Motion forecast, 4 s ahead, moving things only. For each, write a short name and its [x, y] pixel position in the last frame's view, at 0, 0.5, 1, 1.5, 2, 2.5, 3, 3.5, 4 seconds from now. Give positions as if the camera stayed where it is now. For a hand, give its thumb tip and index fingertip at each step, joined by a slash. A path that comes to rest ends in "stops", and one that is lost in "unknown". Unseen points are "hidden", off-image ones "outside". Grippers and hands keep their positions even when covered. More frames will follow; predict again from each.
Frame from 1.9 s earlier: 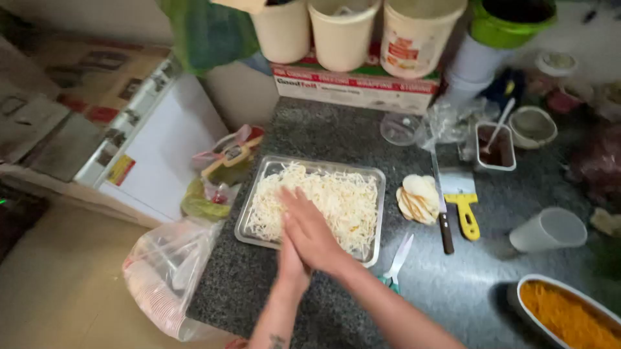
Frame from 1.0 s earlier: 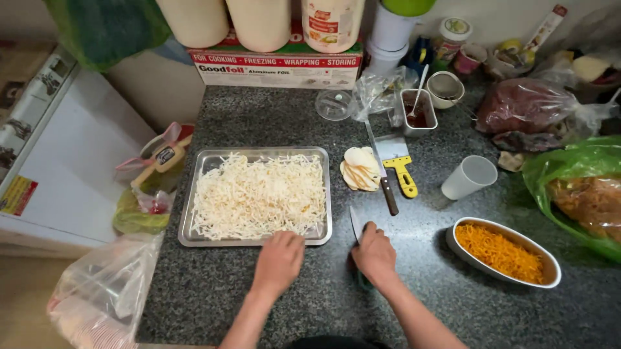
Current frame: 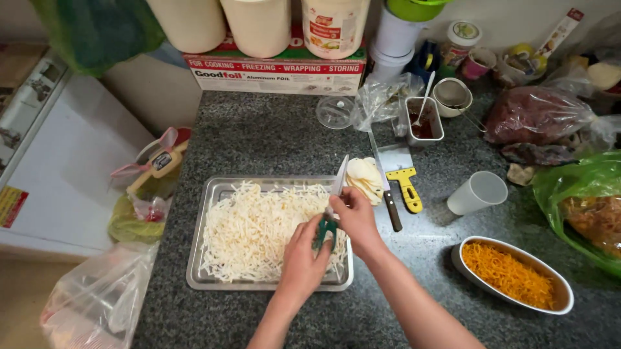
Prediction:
teal-handled scissors: [332, 207] [278, 210] [269, 214] [276, 228] [248, 230] [256, 232] [262, 228] [260, 226] [250, 227]
round white food slice: [365, 171] [358, 166] [368, 161] [327, 183] [335, 204] [306, 201] [290, 202] [289, 202] [286, 198]
left hand: [329, 245]/[322, 217] [296, 235]/[276, 214] [291, 236]/[269, 218] [284, 252]/[276, 235] [248, 249]/[253, 240] [269, 257]/[264, 237] [275, 251]/[271, 231] [274, 249]/[270, 246] [263, 249]/[261, 244]
right hand: [334, 200]/[333, 197] [366, 164]/[379, 159] [369, 167]/[372, 165] [329, 183]/[326, 178] [330, 204]/[335, 195] [299, 197]/[304, 190] [282, 199]/[287, 194] stops

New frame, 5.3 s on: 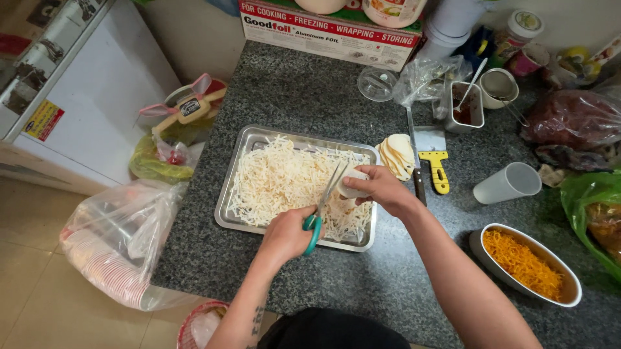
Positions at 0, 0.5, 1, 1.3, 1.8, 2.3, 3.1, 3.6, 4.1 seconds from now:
left hand: [326, 231]/[319, 213] [325, 230]/[322, 226] [323, 225]/[318, 219] [328, 228]/[322, 213] [330, 227]/[322, 229] [331, 227]/[325, 213] [327, 227]/[322, 223] stops

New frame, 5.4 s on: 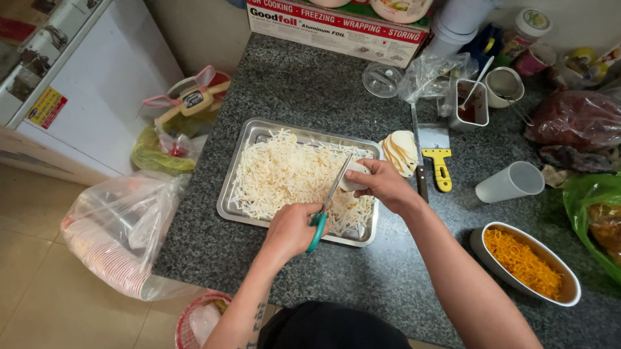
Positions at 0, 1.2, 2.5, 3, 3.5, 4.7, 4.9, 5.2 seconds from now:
left hand: [328, 227]/[321, 229] [329, 224]/[324, 218] [329, 227]/[320, 227] [329, 226]/[322, 226] [331, 226]/[325, 212] [328, 226]/[323, 211] [328, 225]/[322, 222] [326, 224]/[319, 226]

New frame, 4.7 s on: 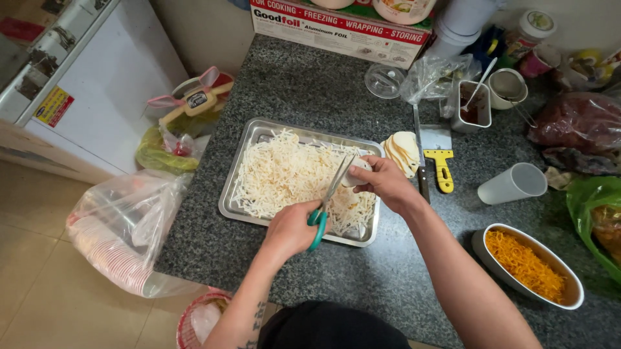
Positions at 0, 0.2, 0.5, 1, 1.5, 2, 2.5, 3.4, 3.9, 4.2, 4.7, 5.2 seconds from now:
left hand: [330, 226]/[325, 210] [330, 225]/[324, 222] [328, 224]/[321, 225] [329, 223]/[321, 224] [331, 225]/[324, 209] [328, 224]/[319, 223] [329, 225]/[323, 225] [324, 221]/[318, 220] [324, 223]/[319, 223] [321, 222]/[317, 206] [327, 223]/[317, 227] [329, 223]/[321, 225]

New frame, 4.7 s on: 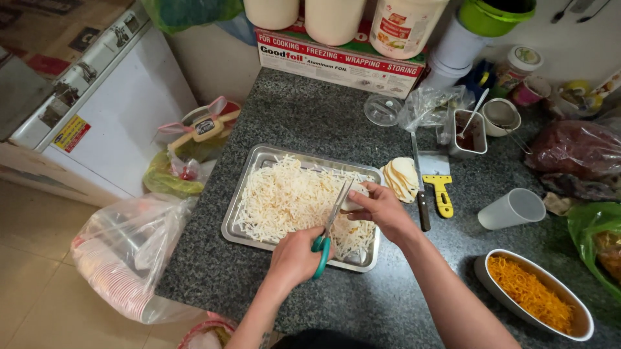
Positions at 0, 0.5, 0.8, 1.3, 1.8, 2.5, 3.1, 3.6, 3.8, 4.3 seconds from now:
left hand: [331, 251]/[321, 255] [332, 252]/[324, 253] [333, 250]/[322, 256] [326, 250]/[321, 234] [331, 251]/[326, 242] [332, 252]/[325, 254] [329, 249]/[323, 240] [333, 251]/[326, 247] [332, 252]/[325, 251] [334, 252]/[325, 253]

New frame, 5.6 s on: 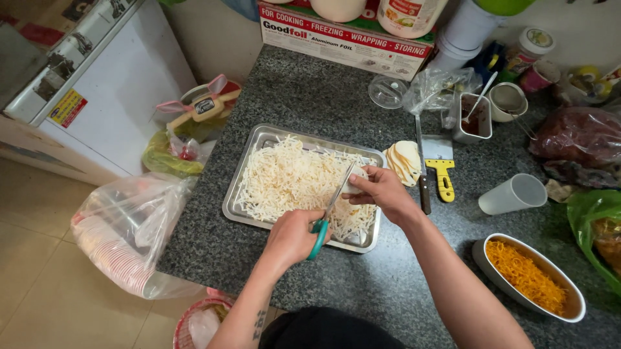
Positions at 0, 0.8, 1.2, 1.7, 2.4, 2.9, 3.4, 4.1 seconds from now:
left hand: [331, 235]/[325, 234] [331, 231]/[323, 214] [331, 232]/[324, 228] [332, 234]/[325, 235] [328, 230]/[321, 218] [333, 235]/[326, 218] [330, 234]/[324, 234] [328, 230]/[321, 217]

